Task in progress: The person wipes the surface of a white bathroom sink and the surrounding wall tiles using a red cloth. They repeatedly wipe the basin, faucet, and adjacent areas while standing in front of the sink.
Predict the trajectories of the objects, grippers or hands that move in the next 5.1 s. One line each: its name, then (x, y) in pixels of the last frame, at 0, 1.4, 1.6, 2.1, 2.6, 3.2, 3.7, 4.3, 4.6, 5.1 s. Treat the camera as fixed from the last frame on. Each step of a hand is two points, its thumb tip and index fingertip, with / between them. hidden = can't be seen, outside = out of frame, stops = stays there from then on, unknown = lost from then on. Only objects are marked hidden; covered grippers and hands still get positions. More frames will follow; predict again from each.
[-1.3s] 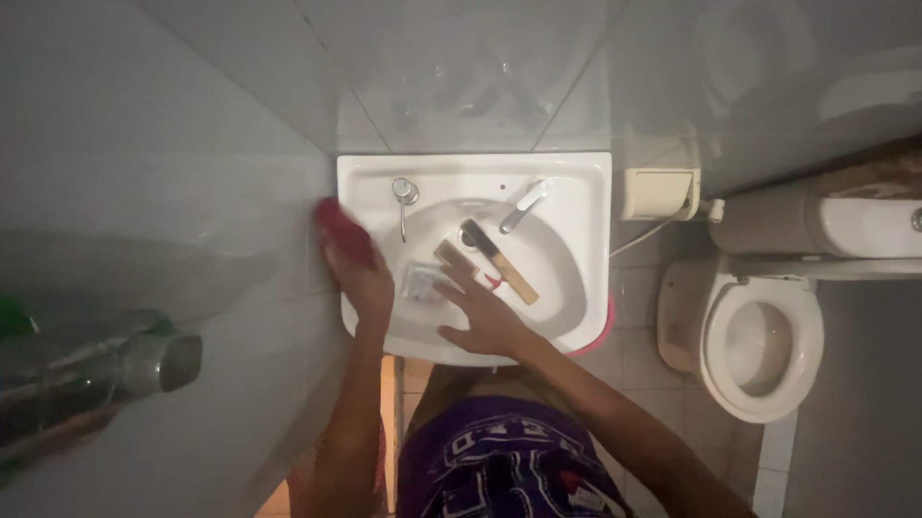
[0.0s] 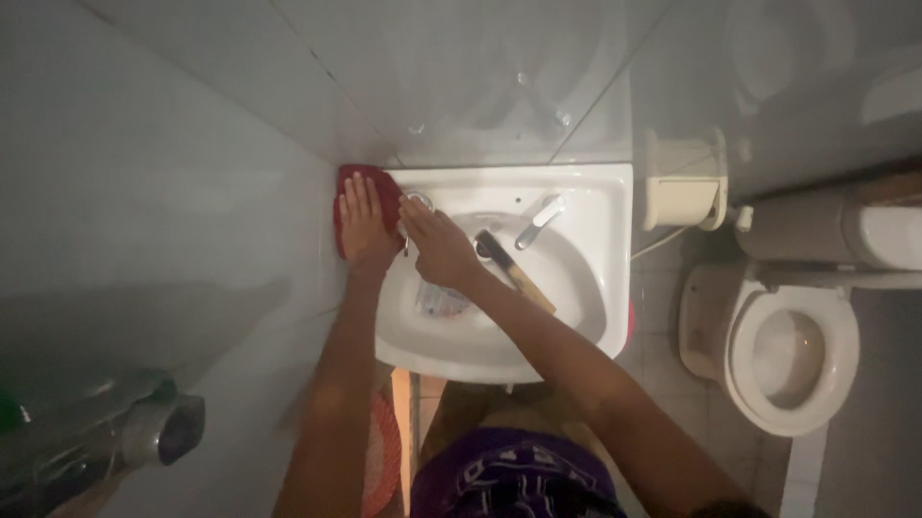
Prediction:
red cloth: (369, 201) (372, 316) (375, 327) (407, 367) (483, 389) (472, 382) (399, 368) (549, 358) (575, 323) (554, 267)
long wooden brush: (516, 273) (516, 273) (516, 273) (516, 273) (516, 273) (516, 273) (516, 273) (516, 273) (516, 273) (466, 256)
left hand: (399, 227)/(365, 179) (402, 345)/(375, 301) (405, 352)/(375, 311) (436, 398)/(418, 358) (510, 422)/(496, 377) (507, 410)/(497, 371) (436, 383)/(434, 367) (579, 348)/(582, 333) (593, 302)/(588, 281) (528, 235)/(525, 239)
right hand: (427, 254)/(405, 211) (430, 257)/(405, 217) (433, 257)/(406, 216) (434, 288)/(430, 245) (496, 349)/(491, 312) (485, 403)/(479, 371) (529, 393)/(531, 362) (605, 338)/(623, 308) (603, 314)/(615, 290) (596, 322)/(604, 291)

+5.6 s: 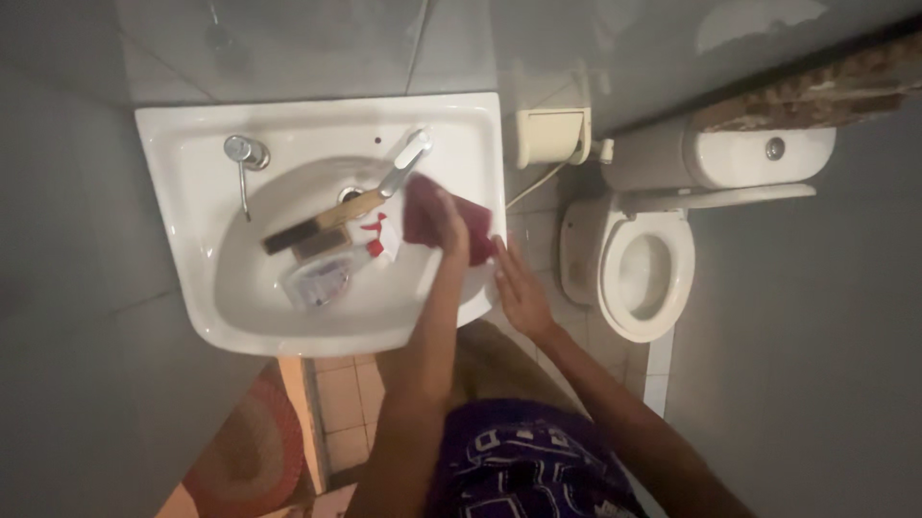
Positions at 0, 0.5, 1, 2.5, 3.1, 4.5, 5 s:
red cloth: (444, 219) (436, 299) (389, 317) (432, 251) (388, 305) (411, 224) (391, 267)
left hand: (427, 188)/(424, 188) (473, 311)/(467, 274) (424, 314)/(420, 286) (436, 240)/(466, 248) (425, 321)/(430, 292) (395, 196)/(376, 203) (421, 295)/(416, 272)
right hand: (501, 272)/(500, 238) (493, 290)/(487, 257) (461, 296)/(454, 261) (474, 289)/(466, 253) (472, 286)/(466, 259) (468, 299)/(465, 261) (465, 304)/(461, 264)

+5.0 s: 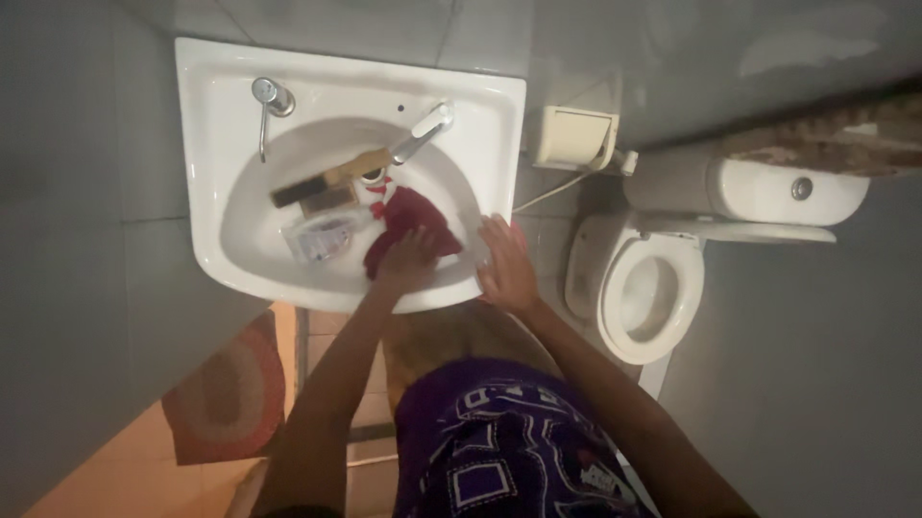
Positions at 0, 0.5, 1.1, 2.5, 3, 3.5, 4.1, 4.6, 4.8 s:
red cloth: (411, 230) (410, 265) (361, 272) (307, 351) (321, 321) (335, 306) (409, 249) (416, 254) (400, 250)
long wooden brush: (331, 177) (331, 177) (331, 177) (371, 170) (396, 193) (406, 200) (423, 181) stops
small wooden scrub brush: (327, 199) (327, 199) (327, 199) hidden hidden (422, 212) (429, 206) stops
clear spray bottle with red trigger: (331, 233) (331, 233) (331, 233) (394, 215) (435, 214) (446, 223) (459, 218) stops
left hand: (435, 262)/(434, 240) (442, 266)/(442, 250) (401, 278)/(403, 260) (273, 360)/(249, 342) (286, 330)/(310, 321) (302, 315)/(320, 305) (446, 276)/(415, 233) (327, 277)/(283, 231) (322, 274)/(287, 233)
right hand: (481, 268)/(484, 228) (483, 268)/(485, 231) (484, 265)/(486, 231) (328, 253)/(310, 200) (377, 279)/(367, 248) (393, 274)/(385, 253) (428, 256)/(406, 245) (404, 267)/(412, 249) (369, 270)/(375, 243)

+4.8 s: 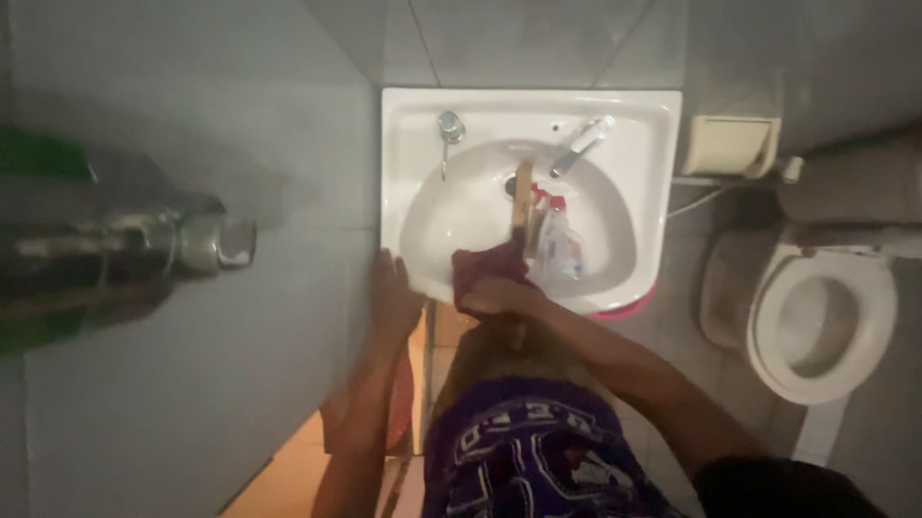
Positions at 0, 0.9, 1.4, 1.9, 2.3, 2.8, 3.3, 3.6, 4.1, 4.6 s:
red cloth: (490, 273) (468, 172) (453, 212) (494, 159) (498, 166) (497, 170) (431, 229) (412, 259) (423, 146) (431, 264)
left hand: (422, 294)/(395, 257) (394, 287)/(386, 249) (398, 272)/(386, 244) (404, 280)/(386, 246) (402, 281)/(384, 247) (405, 287)/(387, 248) (399, 290)/(389, 249) (397, 264)/(383, 231) (400, 304)/(386, 263) (408, 286)/(392, 251)
right hand: (461, 292)/(468, 266) (443, 186)/(461, 158) (439, 256)/(438, 212) (487, 170)/(514, 156) (505, 165)/(523, 164) (506, 160)/(519, 155) (410, 265)/(401, 235) (410, 298)/(398, 271) (402, 192)/(406, 169) (429, 304)/(416, 274)

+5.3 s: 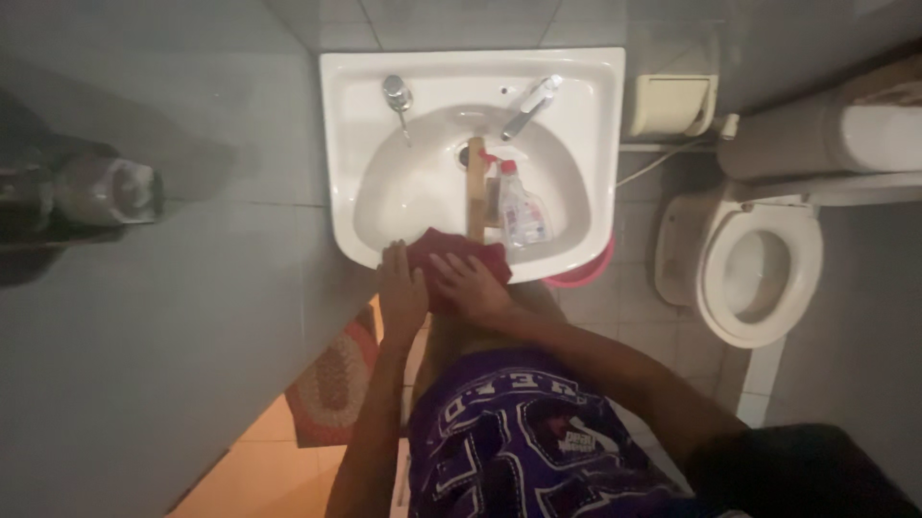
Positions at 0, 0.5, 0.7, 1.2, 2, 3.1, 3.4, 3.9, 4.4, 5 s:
red cloth: (457, 265) (554, 245) (568, 227) (565, 150) (554, 158) (543, 180) (536, 242) (458, 268) (518, 250) (466, 258)
clear spray bottle with red trigger: (520, 209) (520, 209) (520, 209) (520, 209) (497, 190) (462, 199) stops
left hand: (419, 266)/(398, 238) (479, 273)/(462, 244) (508, 267)/(494, 239) (523, 264)/(503, 240) (536, 229)/(529, 210) (476, 264)/(471, 264) (429, 287)/(417, 270) (403, 288)/(399, 258) (420, 281)/(399, 251) (412, 286)/(400, 253)
right hand: (457, 302)/(435, 277) (559, 302)/(535, 251) (560, 280)/(555, 229) (567, 209)/(562, 152) (559, 227)/(552, 177) (552, 251)/(539, 204) (538, 305)/(529, 261) (426, 299)/(424, 262) (499, 284)/(495, 243) (424, 269)/(438, 254)

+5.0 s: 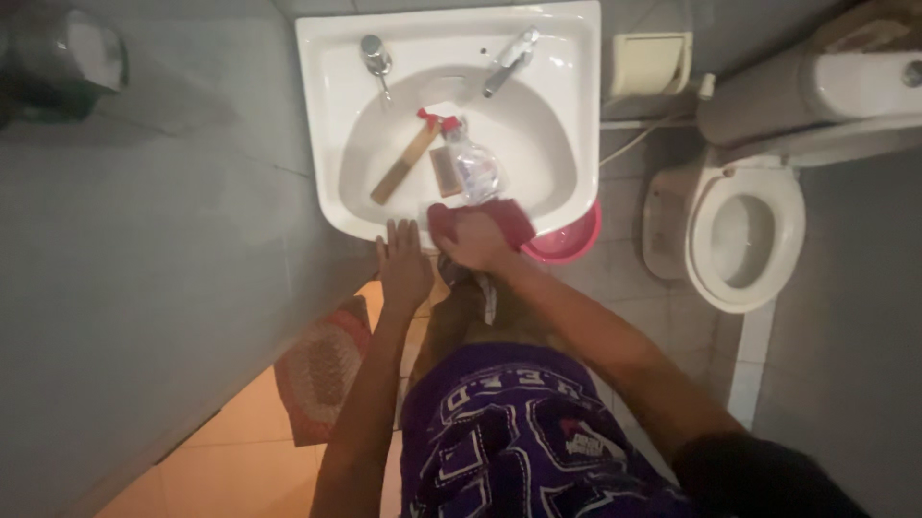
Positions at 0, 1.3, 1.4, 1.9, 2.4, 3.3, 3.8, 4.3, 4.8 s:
red cloth: (481, 224) (521, 132) (509, 124) (514, 148) (524, 205) (534, 113) (538, 114) (541, 54) (523, 130)
left hand: (425, 257)/(411, 222) (471, 267)/(450, 235) (473, 266)/(451, 236) (470, 267)/(452, 240) (467, 261)/(451, 236) (480, 257)/(467, 230) (478, 258)/(466, 231) (473, 251)/(468, 228) (471, 263)/(464, 236)
right hand: (438, 237)/(450, 223) (511, 178)/(507, 146) (502, 169)/(496, 138) (505, 188)/(495, 160) (513, 239)/(500, 219) (537, 169)/(534, 118) (539, 177)/(536, 125) (526, 104)/(537, 42) (527, 191)/(517, 144)

